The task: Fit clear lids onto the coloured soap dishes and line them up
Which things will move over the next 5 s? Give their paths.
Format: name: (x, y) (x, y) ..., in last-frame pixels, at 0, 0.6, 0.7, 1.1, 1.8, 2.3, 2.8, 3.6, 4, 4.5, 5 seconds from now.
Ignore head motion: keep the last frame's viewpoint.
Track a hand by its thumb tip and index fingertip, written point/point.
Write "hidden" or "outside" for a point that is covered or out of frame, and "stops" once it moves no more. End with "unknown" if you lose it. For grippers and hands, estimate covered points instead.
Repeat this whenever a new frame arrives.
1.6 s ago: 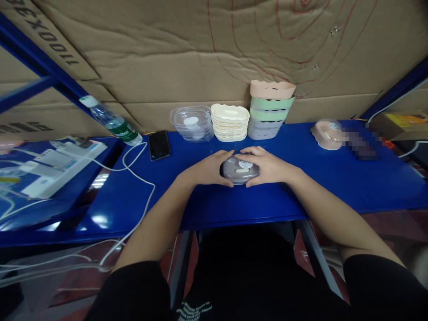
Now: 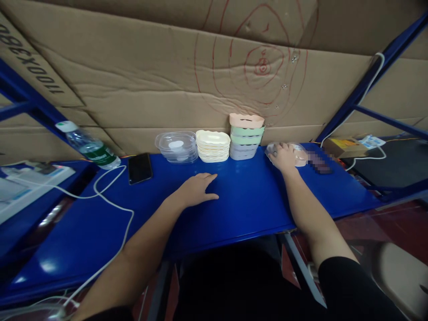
cream soap dish base: (213, 138) (213, 138) (210, 138) (213, 135) (228, 188) (231, 188) (226, 190) (233, 199) (234, 200) (230, 199) (224, 198)
pink soap dish: (247, 120) (247, 120) (247, 120) (247, 120) (247, 120) (243, 121) (232, 155) (229, 186) (231, 189) (227, 188) (224, 188)
left hand: (219, 196)/(218, 176) (219, 196)/(219, 177) (219, 196)/(219, 177) (221, 197)/(220, 176) (228, 200)/(228, 173) (226, 201)/(228, 177) (224, 188)/(209, 150) (226, 204)/(223, 171) (228, 206)/(229, 176) (227, 210)/(225, 175) (187, 150)/(190, 148)
right hand: (269, 154)/(275, 147) (221, 148)/(217, 145) (220, 146)/(217, 144) (220, 145)/(218, 146) (223, 170)/(225, 173) (249, 123)/(248, 121) (255, 139)/(251, 147) (228, 184)/(222, 174) (233, 184)/(223, 179) (231, 181)/(222, 177) (230, 183)/(221, 177)

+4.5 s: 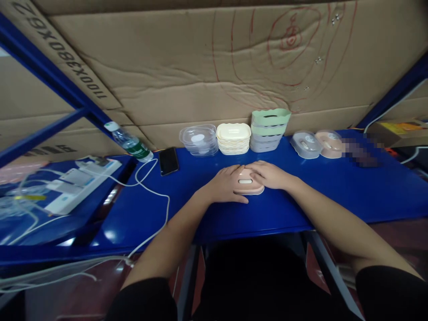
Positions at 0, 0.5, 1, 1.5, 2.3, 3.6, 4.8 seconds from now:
pink soap dish: (247, 181) (244, 181) (244, 182) (244, 182) (241, 179) hidden (359, 173)
clear plastic lid: (199, 136) (196, 135) (206, 124) (246, 164) (242, 176) hidden (360, 170)
left hand: (247, 203)/(245, 167) (207, 143)/(209, 141) (216, 138)/(216, 140) (242, 186)/(245, 165) (240, 194)/(237, 161) (241, 188)/(239, 170) (242, 187)/(239, 166)
right hand: (250, 174)/(241, 170) (250, 176)/(241, 170) (249, 166)/(246, 149) (246, 183)/(246, 146) (245, 194)/(235, 163) unknown

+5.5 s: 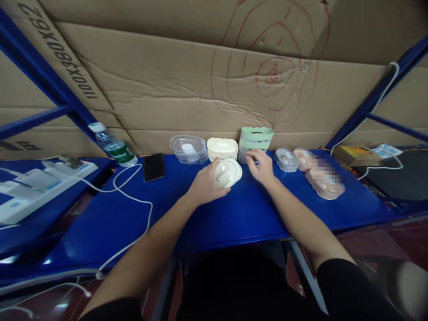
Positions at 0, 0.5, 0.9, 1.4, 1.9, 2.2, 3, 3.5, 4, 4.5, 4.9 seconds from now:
cream soap dish base: (228, 173) (237, 195) (238, 194) (238, 199) (238, 199) (244, 200) (231, 202) (229, 201) stops
green soap dish: (257, 134) (262, 129) (266, 126) (235, 155) (237, 186) (239, 189) (229, 191) stops
left hand: (227, 190)/(219, 158) (236, 213)/(235, 178) (237, 213)/(236, 179) (231, 183)/(213, 151) (234, 202)/(236, 172) (241, 203)/(230, 177) (230, 190)/(231, 180) (223, 180)/(224, 175) (220, 178)/(222, 175) (220, 175)/(222, 176) (219, 178)/(222, 181)

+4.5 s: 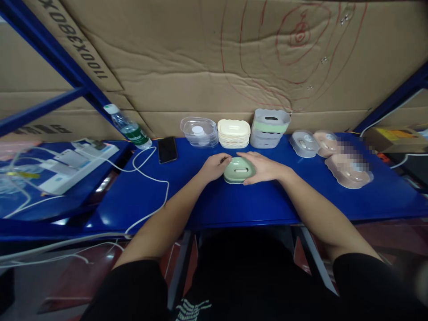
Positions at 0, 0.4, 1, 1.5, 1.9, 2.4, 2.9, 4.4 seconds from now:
clear plastic lid: (199, 128) (199, 128) (199, 128) (199, 128) (199, 128) (199, 129) (198, 119) (237, 172)
left hand: (230, 159)/(233, 159) (230, 161)/(232, 165) (233, 162)/(235, 164) (231, 162)/(233, 162) (227, 157)/(228, 154) (199, 142)/(200, 131) (203, 136)/(203, 135) (233, 165)/(232, 159)

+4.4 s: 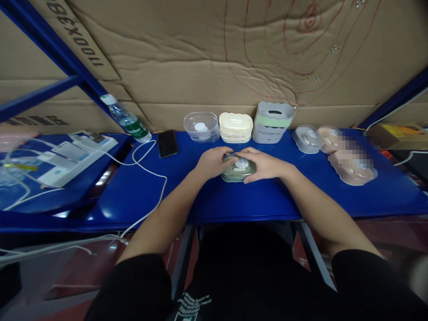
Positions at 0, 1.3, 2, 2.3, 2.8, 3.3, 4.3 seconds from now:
green soap dish: (239, 170) (277, 155) (278, 158) (278, 159) (276, 158) (292, 153) (302, 150)
clear plastic lid: (239, 167) (279, 151) (282, 148) (280, 151) (277, 154) (292, 149) (303, 146)
left hand: (235, 159)/(233, 154) (238, 166)/(238, 155) stops
right hand: (243, 185)/(231, 154) (273, 158)/(281, 149) (278, 152)/(274, 142) (275, 158)/(275, 137) (272, 164)/(269, 142) (283, 144)/(296, 143) (277, 123)/(275, 113)

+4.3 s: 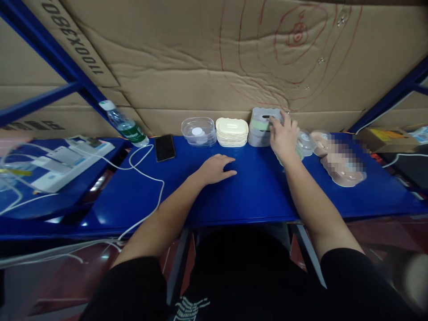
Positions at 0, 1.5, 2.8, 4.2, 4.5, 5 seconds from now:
grey slotted soap dish: (266, 117) (234, 169) (235, 169) (233, 168) (244, 157) (244, 156)
cream soap dish base: (232, 127) (232, 127) (236, 124) (211, 143) (223, 177) (235, 183)
left hand: (235, 172)/(235, 162) (237, 176)/(236, 156) (217, 134)/(216, 136) (200, 135)/(199, 136) (221, 163)/(222, 163) (227, 173)/(223, 174)
right hand: (272, 129)/(269, 119) (237, 161)/(232, 154) (254, 143)/(264, 116) (236, 181)/(231, 162) (242, 171)/(244, 155) (249, 170)/(243, 151)

